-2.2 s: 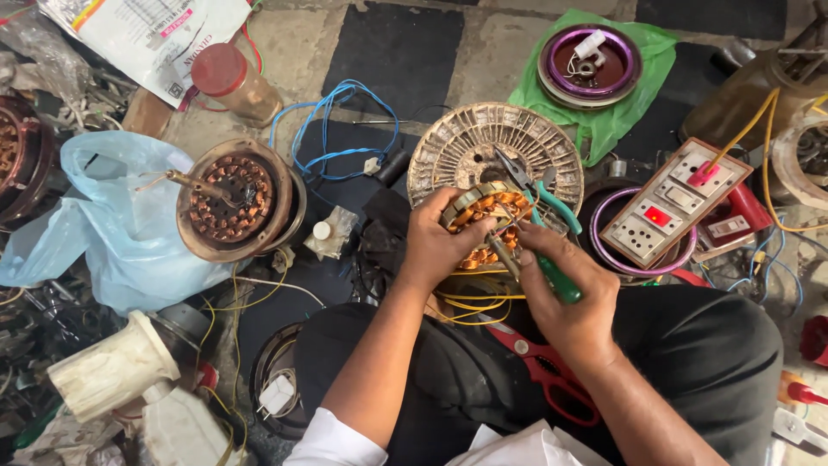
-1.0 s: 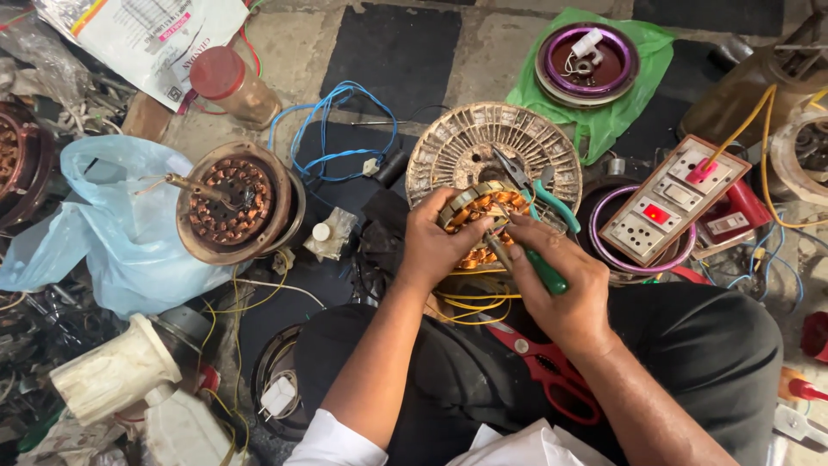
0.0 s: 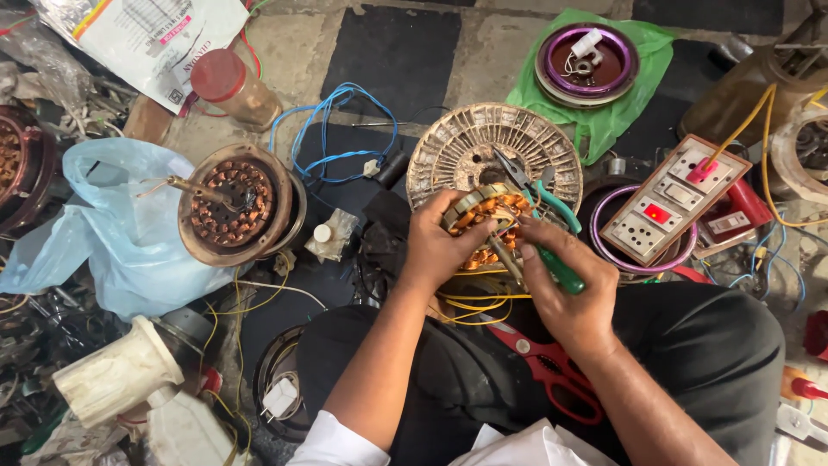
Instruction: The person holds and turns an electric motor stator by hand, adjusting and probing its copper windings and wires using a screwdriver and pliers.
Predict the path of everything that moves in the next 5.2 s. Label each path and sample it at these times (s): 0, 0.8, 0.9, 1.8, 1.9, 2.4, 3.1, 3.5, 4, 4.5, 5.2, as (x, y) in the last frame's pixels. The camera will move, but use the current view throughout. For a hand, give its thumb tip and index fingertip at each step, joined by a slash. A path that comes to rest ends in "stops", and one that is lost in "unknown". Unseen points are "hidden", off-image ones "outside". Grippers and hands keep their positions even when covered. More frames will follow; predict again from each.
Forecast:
copper-wound motor stator with shaft: (486, 227) (511, 219) (509, 219) (500, 229) (498, 233) (497, 233) (496, 234) (496, 234) (497, 226) (498, 205) (499, 221)
green-handled screwdriver: (550, 260) (589, 274) (588, 274) (745, 226) (688, 206) (635, 217) (641, 224) (637, 225) (701, 231) (577, 216) (565, 180)
left hand: (494, 222)/(477, 205) (528, 252)/(537, 235) (525, 250)/(535, 235) (513, 250)/(524, 228) (514, 252)/(524, 229) (521, 258)/(525, 230) (518, 258)/(523, 232) (519, 258)/(523, 233) (513, 250)/(520, 222) (526, 234)/(538, 216) (517, 224)/(484, 160)
right hand: (525, 251)/(524, 230) (587, 293)/(597, 270) (590, 297)/(598, 272) (739, 249)/(715, 219) (695, 218)/(678, 220) (615, 213)/(608, 213) (594, 220)/(611, 217) (587, 226)/(607, 219) (637, 217)/(663, 209) (566, 232)/(548, 234) (553, 197)/(536, 206)

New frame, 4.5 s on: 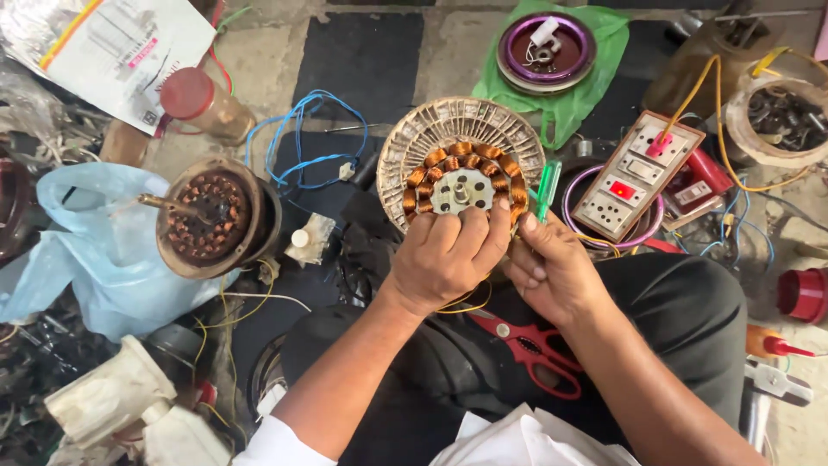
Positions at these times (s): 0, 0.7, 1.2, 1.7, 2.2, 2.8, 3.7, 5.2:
copper-wound motor stator with shaft: (464, 193) (471, 208) (461, 202) (466, 188) (486, 189) (481, 192) (484, 187) (478, 183)
green-handled screwdriver: (545, 198) (536, 163) (540, 146) (591, 157) (573, 234) (542, 233) (513, 227) (518, 244)
left hand: (491, 220)/(501, 201) (486, 210)/(449, 148) (479, 232)/(428, 141) (481, 204)/(435, 136) (507, 195)/(447, 141) (506, 196)/(441, 147) (498, 192)/(437, 150) (499, 198)/(429, 148)
right hand: (534, 215)/(519, 218) (525, 181)/(509, 191) (509, 175)/(491, 161) (594, 139)/(570, 145) (543, 190)/(549, 179) (521, 191)/(527, 183) (490, 196)/(498, 185) (491, 220)/(501, 210)

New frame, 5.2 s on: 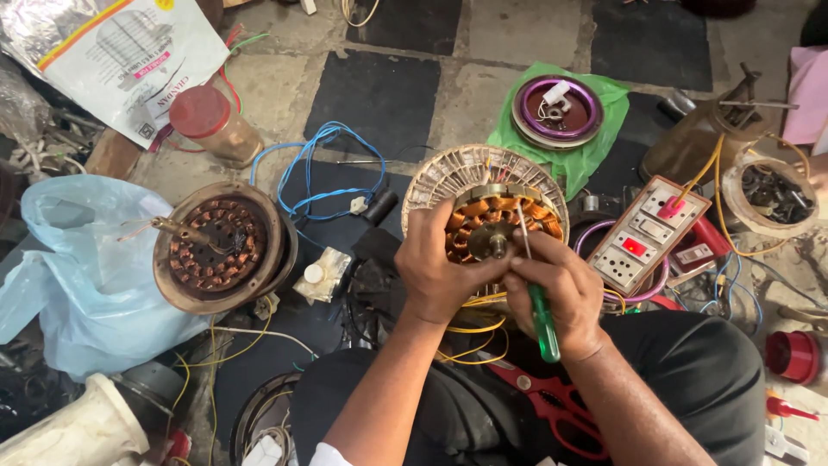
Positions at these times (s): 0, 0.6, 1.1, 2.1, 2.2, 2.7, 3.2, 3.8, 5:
copper-wound motor stator with shaft: (498, 233) (499, 235) (494, 235) (494, 234) (493, 234) (492, 235) (492, 239) (495, 250) (499, 257)
green-handled screwdriver: (536, 293) (533, 309) (546, 299) (551, 295) (552, 292) (558, 288) (549, 275) (655, 222) (602, 237)
right hand: (507, 268)/(522, 259) (499, 282)/(512, 272) (515, 278)/(525, 261) (519, 283)/(521, 264) (519, 279)/(524, 258) (525, 268)/(525, 257) (514, 257)/(521, 241) (624, 209)/(610, 208) (558, 222)/(570, 228)

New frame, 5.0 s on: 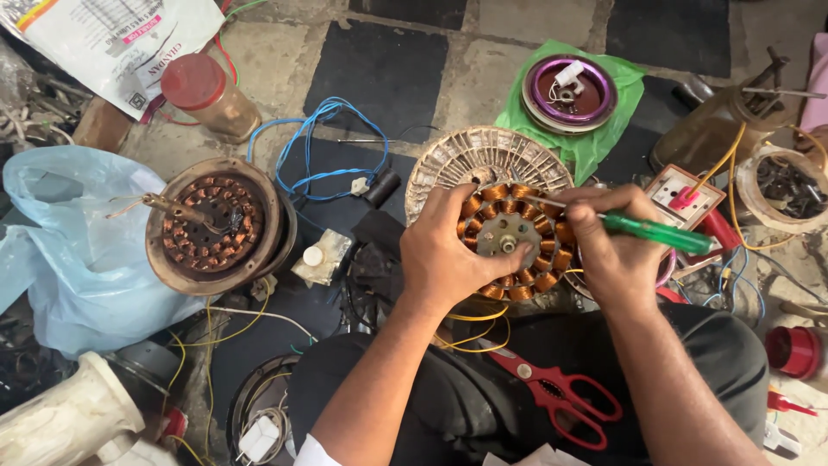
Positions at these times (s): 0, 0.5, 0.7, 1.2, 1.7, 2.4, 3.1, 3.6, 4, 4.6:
copper-wound motor stator with shaft: (510, 241) (511, 241) (512, 241) (508, 236) (488, 218) (482, 216) (475, 216) (478, 207) (465, 213) (467, 214)
green-handled screwdriver: (618, 223) (624, 228) (631, 226) (595, 270) (532, 267) (528, 302) (530, 291) hidden hidden hidden
left hand: (527, 246)/(473, 186) (527, 249)/(476, 187) (527, 249)/(478, 187) (522, 246)/(472, 187) (490, 234)/(452, 171) (473, 220)/(461, 165) (456, 223)/(444, 173) (389, 196)/(381, 186) (433, 199)/(420, 204) (438, 204)/(412, 197)
right hand: (573, 206)/(585, 213) (577, 214)/(589, 216) (585, 212)/(595, 218) (561, 252)/(555, 229) (507, 259)/(519, 226) (512, 294)/(522, 264) (519, 224)/(519, 206) (501, 191)/(497, 177) (477, 207)/(473, 185) (538, 234)/(549, 176)

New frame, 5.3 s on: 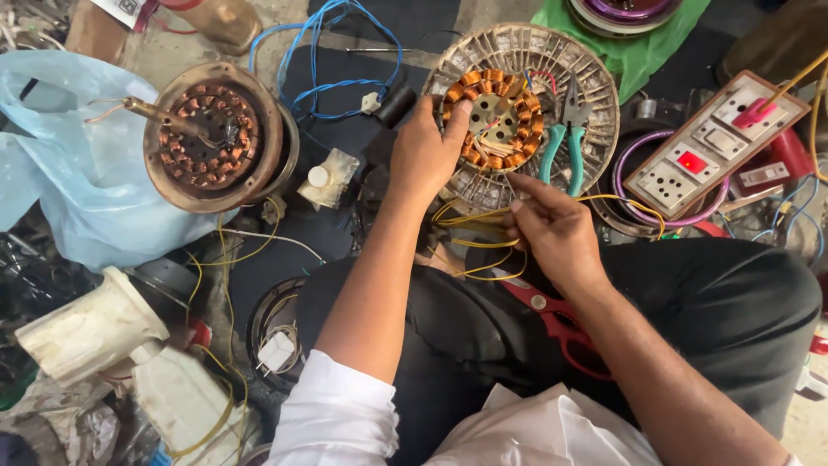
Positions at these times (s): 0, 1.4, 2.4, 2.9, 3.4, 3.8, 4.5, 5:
green-handled screwdriver: (516, 198) hidden hidden hidden hidden hidden (585, 238) (547, 272)
left hand: (467, 105)/(439, 103) (463, 113)/(434, 94) (457, 121)/(429, 106) (459, 125)/(429, 106) (456, 123)/(427, 105) (457, 123)/(429, 106) (458, 116)/(437, 105) (454, 116)/(438, 114)
right hand: (516, 204)/(510, 177) (524, 200)/(514, 177) (508, 203)/(495, 181) (507, 199)/(494, 182) (508, 201)/(490, 180) (505, 199)/(487, 181) (553, 278)/(531, 250) (521, 243)/(512, 223)

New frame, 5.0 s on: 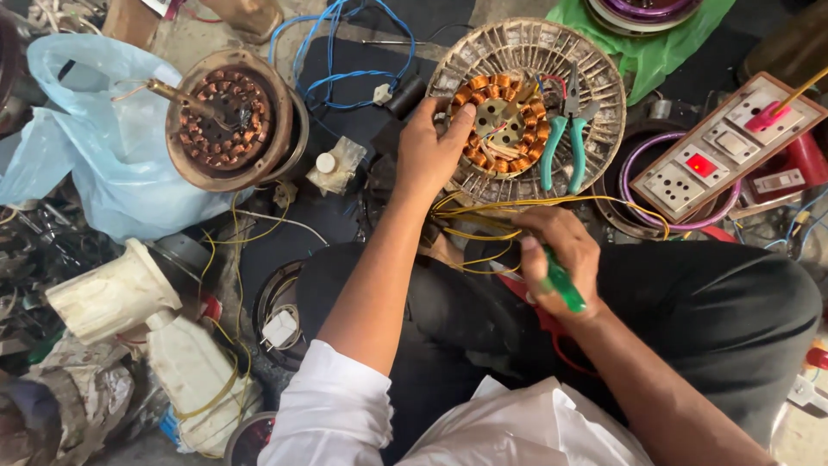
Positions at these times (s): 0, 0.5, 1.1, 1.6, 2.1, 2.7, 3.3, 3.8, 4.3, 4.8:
copper-wound motor stator with shaft: (499, 124) (497, 126) (504, 121) (509, 119) (514, 64) (517, 50) (503, 42) (504, 41) (505, 45) (496, 44)
green-handled screwdriver: (554, 269) (531, 246) (533, 244) (547, 243) (640, 204) (543, 242) (572, 164) hidden hidden hidden
left hand: (470, 108)/(456, 107) (470, 109)/(454, 105) (475, 105)/(458, 100) (491, 115)/(487, 117) (489, 106)/(475, 75) (494, 99)/(475, 68) (484, 109)/(458, 54) (495, 110)/(459, 56) (495, 106)/(461, 58) (482, 98)/(455, 59)
right hand: (530, 239)/(521, 219) (513, 220)/(523, 210) (512, 217)/(526, 208) (525, 219)/(537, 207) (613, 180)/(614, 181) (628, 276)/(552, 201) (574, 186)/(569, 143) (552, 176)/(547, 128) (546, 164)/(539, 122) (567, 181)/(558, 138)

